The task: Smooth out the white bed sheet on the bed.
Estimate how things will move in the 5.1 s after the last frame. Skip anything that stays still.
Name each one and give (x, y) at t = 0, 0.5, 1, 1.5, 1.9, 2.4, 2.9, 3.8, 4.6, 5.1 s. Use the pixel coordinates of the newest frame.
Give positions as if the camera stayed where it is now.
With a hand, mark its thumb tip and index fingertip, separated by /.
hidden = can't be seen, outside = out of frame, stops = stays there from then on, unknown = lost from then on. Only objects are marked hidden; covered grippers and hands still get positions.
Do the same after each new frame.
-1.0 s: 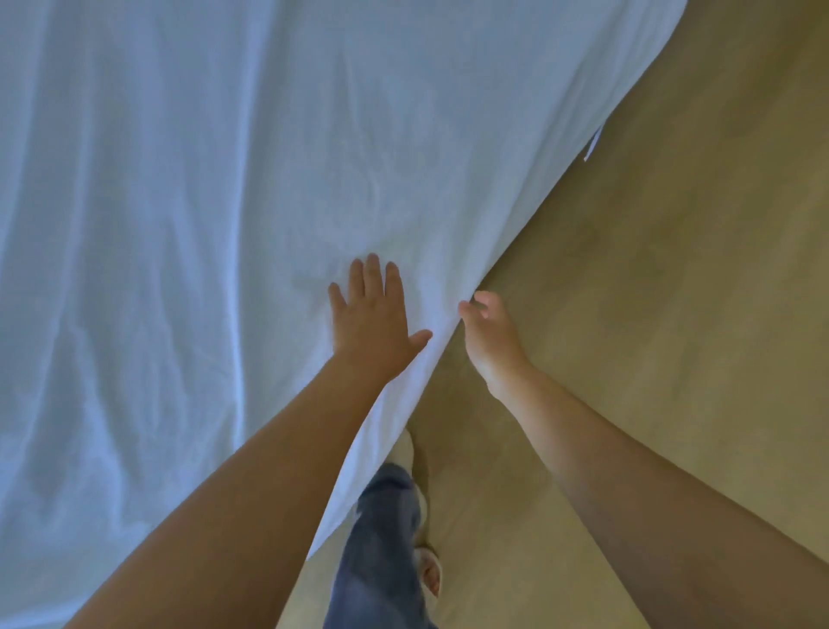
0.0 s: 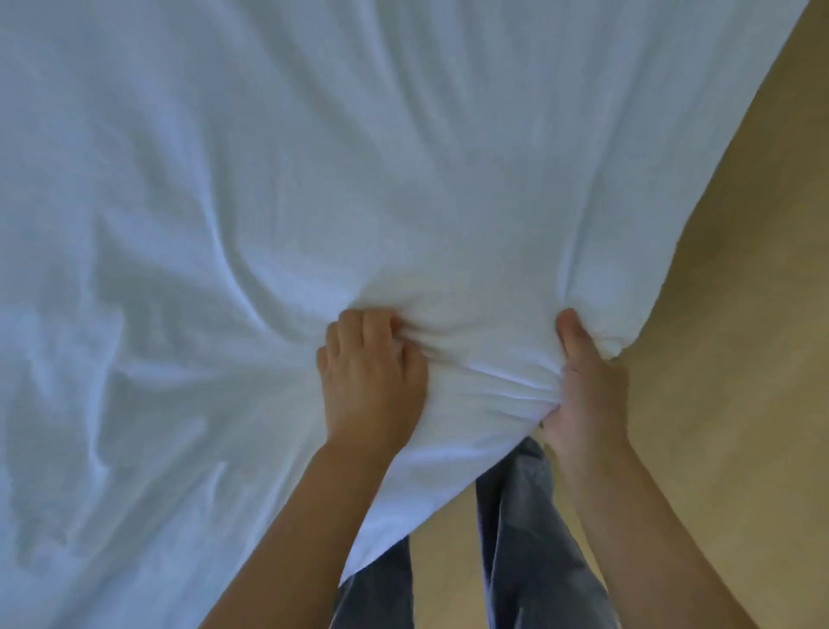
white bed sheet: (337, 233) (391, 118) outside outside outside outside outside outside outside outside
left hand: (405, 346)/(393, 331) (538, 213)/(516, 153) (688, 42)/outside outside outside outside outside outside outside outside
right hand: (553, 313)/(549, 313) (600, 127)/(594, 147) outside outside outside outside outside outside outside outside

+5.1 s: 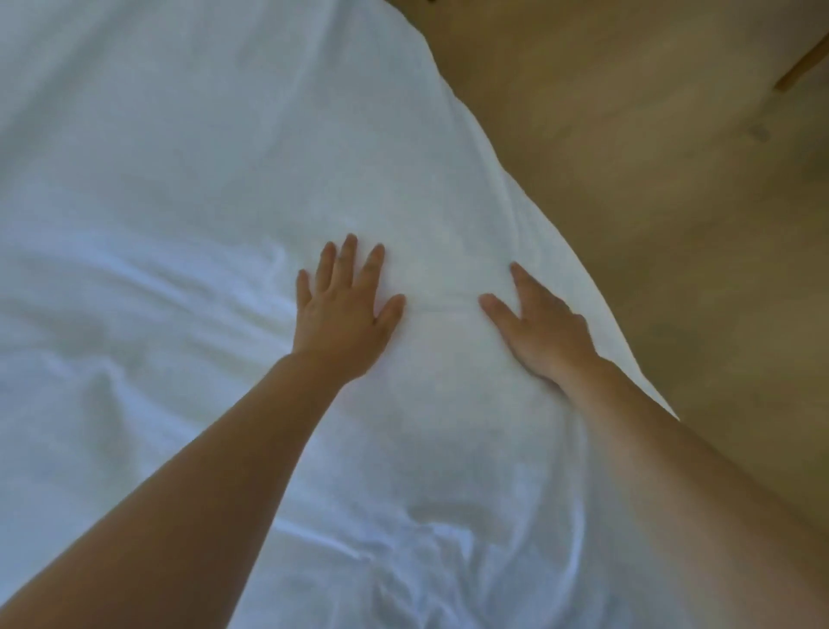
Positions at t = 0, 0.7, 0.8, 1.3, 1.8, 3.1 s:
white bed sheet: (259, 285) (180, 136) (198, 126) (219, 146) (195, 255) outside
left hand: (397, 291)/(373, 236) (251, 208)/(222, 190) (254, 210)/(228, 197) (252, 207)/(224, 192) (329, 286)/(269, 229) outside
right hand: (486, 296)/(511, 271) (241, 148)/(236, 104) (306, 115)/(319, 79) (331, 151)/(362, 112) (386, 318)/(425, 227) outside

